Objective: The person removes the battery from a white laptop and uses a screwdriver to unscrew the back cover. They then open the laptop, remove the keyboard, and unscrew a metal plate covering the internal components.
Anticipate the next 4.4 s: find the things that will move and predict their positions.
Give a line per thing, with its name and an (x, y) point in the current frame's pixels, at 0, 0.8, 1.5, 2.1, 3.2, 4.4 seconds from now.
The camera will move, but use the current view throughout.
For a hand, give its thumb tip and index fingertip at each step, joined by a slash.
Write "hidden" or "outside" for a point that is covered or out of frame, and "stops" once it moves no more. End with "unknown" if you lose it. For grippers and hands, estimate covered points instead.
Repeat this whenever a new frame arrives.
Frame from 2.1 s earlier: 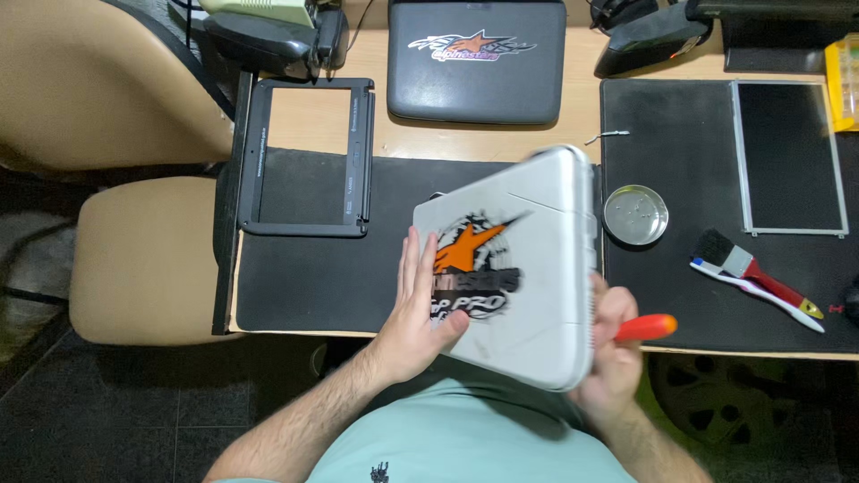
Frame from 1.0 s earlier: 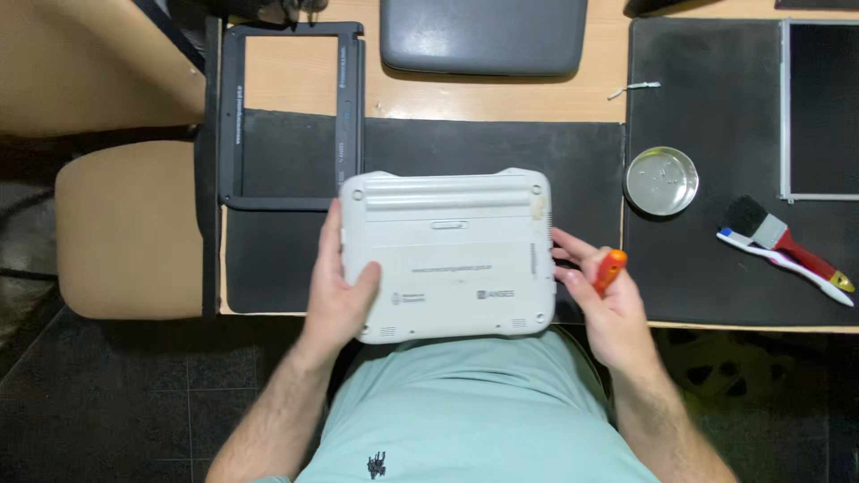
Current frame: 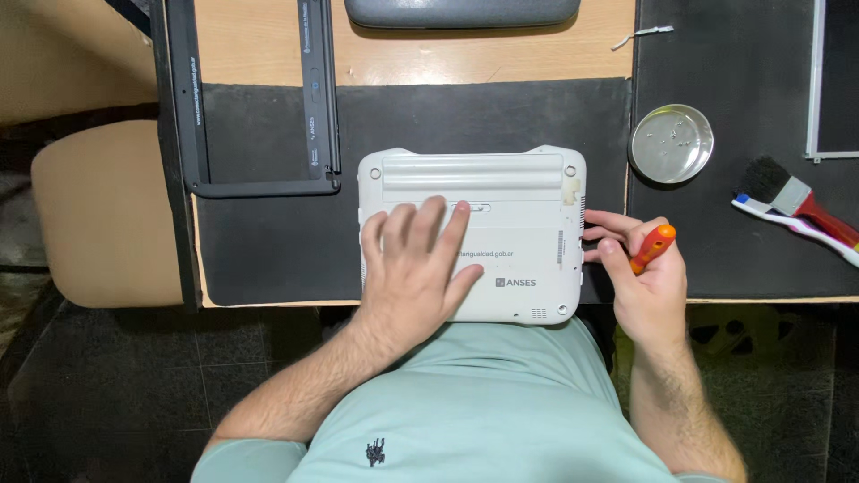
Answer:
orange-red screwdriver: (650, 250) (642, 256) (662, 241) (521, 255) (535, 260) (556, 247)
white laptop battery: (471, 174) (471, 174) (471, 174) (471, 174) (470, 166) (238, 38)
left hand: (478, 267)/(466, 208) (487, 259)/(478, 211) (489, 261)/(484, 208) (490, 259)/(486, 208) (461, 170)/(450, 160) (242, 74)/(224, 20)
right hand: (607, 239)/(628, 254) (586, 245)/(623, 259) (653, 237)/(634, 249) (505, 230)/(511, 243) (514, 241)/(522, 256) (527, 233)/(553, 241)

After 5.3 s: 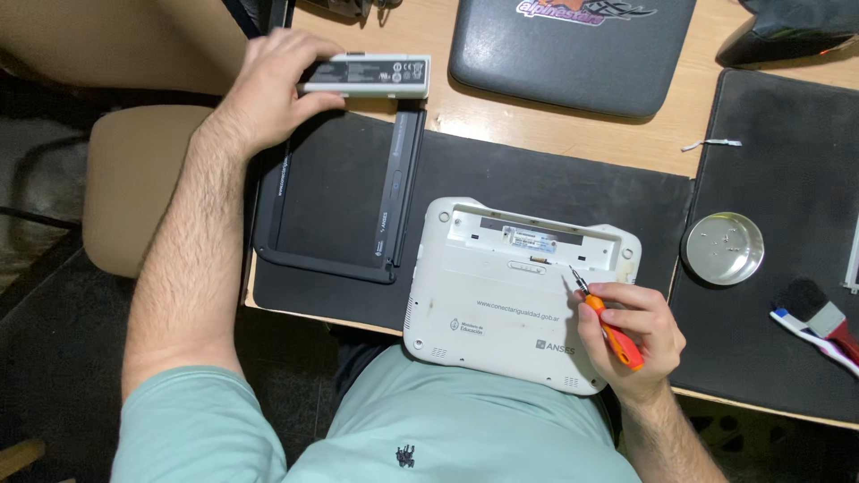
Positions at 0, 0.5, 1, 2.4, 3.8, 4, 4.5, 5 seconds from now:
orange-red screwdriver: (608, 325) (608, 323) (607, 322) (607, 322) (544, 220) (496, 206) (488, 210) (466, 225)
white laptop battery: (349, 75) (351, 45) (373, 44) stops
black screen bezel frame: (341, 181) (343, 174) (343, 174) (342, 156) stops
left hand: (342, 103)/(339, 58) (327, 59)/(338, 20) (343, 50)/(342, 31) (399, 163)/(370, 80) (490, 287)/(463, 241) (490, 288)/(469, 244) (488, 286)/(469, 246) (487, 286)/(469, 236)
right hand: (581, 305)/(607, 317) (582, 304)/(608, 316) (582, 303)/(608, 315) (581, 303)/(606, 316) (527, 234)/(554, 198) (483, 219)/(494, 188) (479, 220)/(489, 197) (475, 226)/(435, 217)

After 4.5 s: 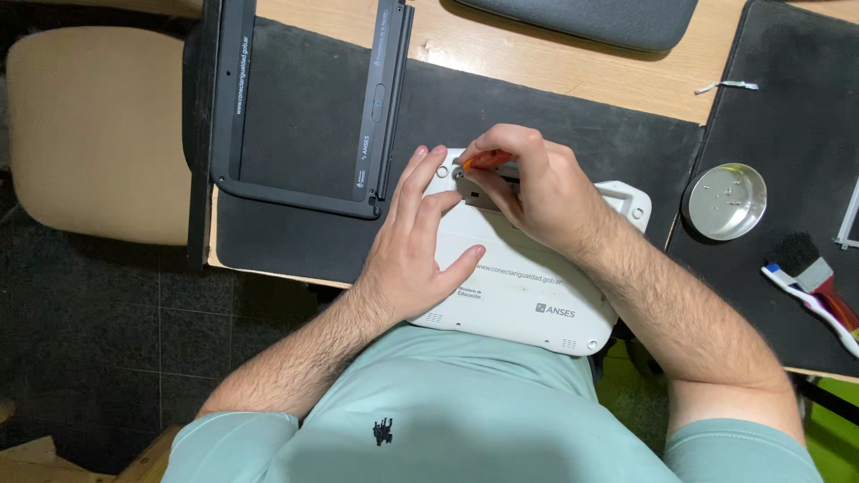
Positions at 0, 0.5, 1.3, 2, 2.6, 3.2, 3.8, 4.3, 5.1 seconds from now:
orange-red screwdriver: (483, 160) (460, 177) (467, 164) (470, 158) (471, 152) (486, 137) (479, 142) (542, 146) (838, 239)
right hand: (471, 171)/(486, 145) (470, 179)/(424, 167) (481, 154)/(439, 138) (474, 156)/(458, 124) (488, 142)/(443, 112) (490, 131)/(471, 126) (481, 137)/(458, 129) (576, 135)/(546, 119) (802, 216)/(804, 220)

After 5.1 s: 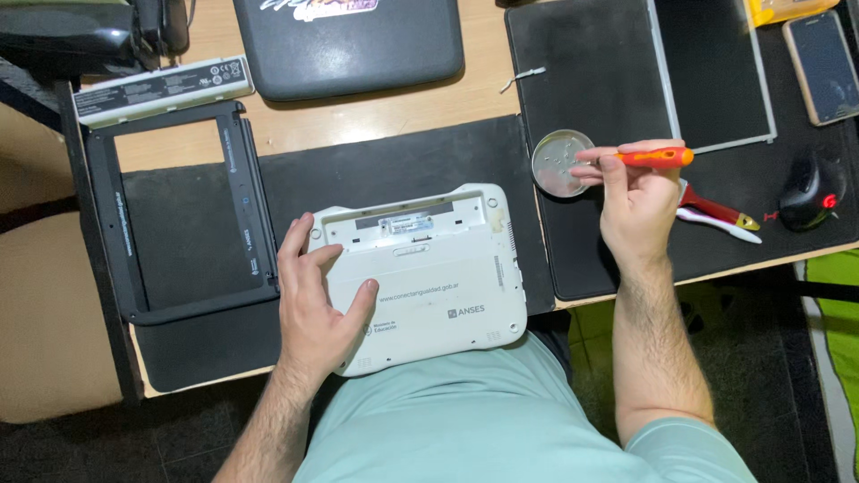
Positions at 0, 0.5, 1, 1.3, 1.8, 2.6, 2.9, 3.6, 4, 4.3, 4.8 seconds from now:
orange-red screwdriver: (642, 158) (633, 177) (499, 187) (497, 189) (498, 186) (496, 187) (501, 188) (492, 190) (496, 184) (509, 180) (602, 155)
right hand: (605, 153)/(616, 154) (604, 164)/(610, 166) (485, 196)/(515, 165) (477, 197)/(510, 167) (505, 187)/(510, 164) (513, 168)/(501, 166) (506, 180)/(510, 170) (511, 172)/(493, 173) (505, 178)/(490, 151) (495, 180)/(496, 159) (594, 145)/(615, 142)

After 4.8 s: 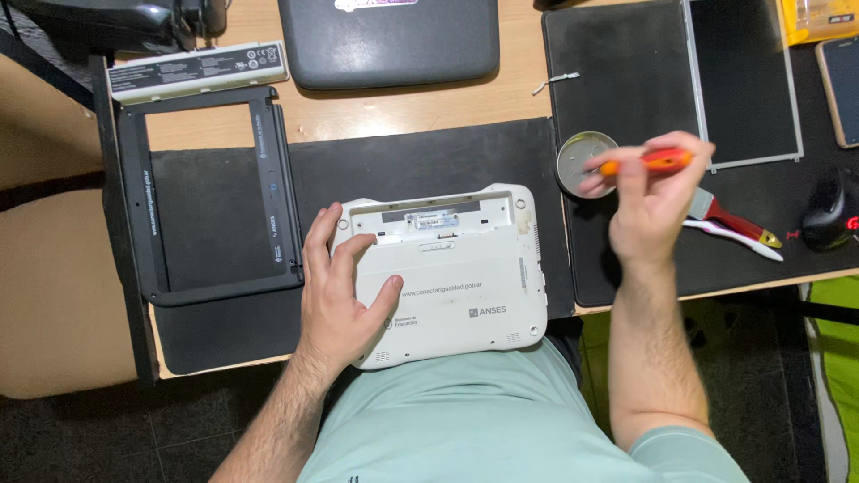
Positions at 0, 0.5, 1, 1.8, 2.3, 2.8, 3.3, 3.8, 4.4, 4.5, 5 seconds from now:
orange-red screwdriver: (642, 164) (665, 152) (598, 172) (486, 197) (469, 196) (471, 188) (472, 192) (474, 189) (471, 187) (476, 185) (470, 180)
right hand: (634, 153)/(655, 151) (631, 145)/(644, 148) (554, 180)/(605, 144) (465, 201)/(481, 185) (472, 202)/(455, 174) (481, 183)/(453, 166) (475, 177)/(467, 179) (483, 174)/(456, 168) (479, 172)/(447, 158) (468, 187)/(464, 170) (475, 172)/(450, 160)

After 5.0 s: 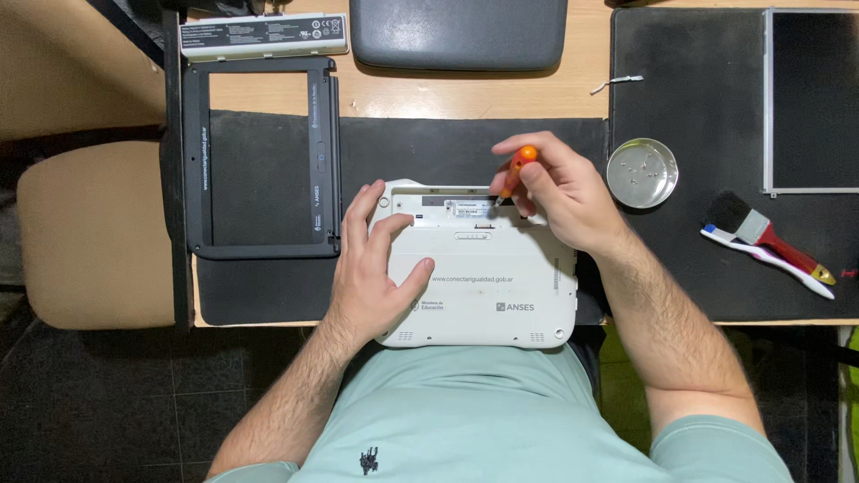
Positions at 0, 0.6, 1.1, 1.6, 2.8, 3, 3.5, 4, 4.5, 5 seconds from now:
orange-red screwdriver: (517, 172) (690, 122) (706, 113) (556, 173) (545, 195) (542, 193) (548, 187) stops
right hand: (524, 164)/(499, 150) (636, 148)/(667, 122) (665, 130)/(688, 125) (531, 178)/(559, 146) (548, 201)/(546, 188) (561, 185)/(534, 173) (556, 188)/(543, 179) (568, 178)/(531, 159) (555, 189)/(534, 177) (548, 199)/(547, 169)

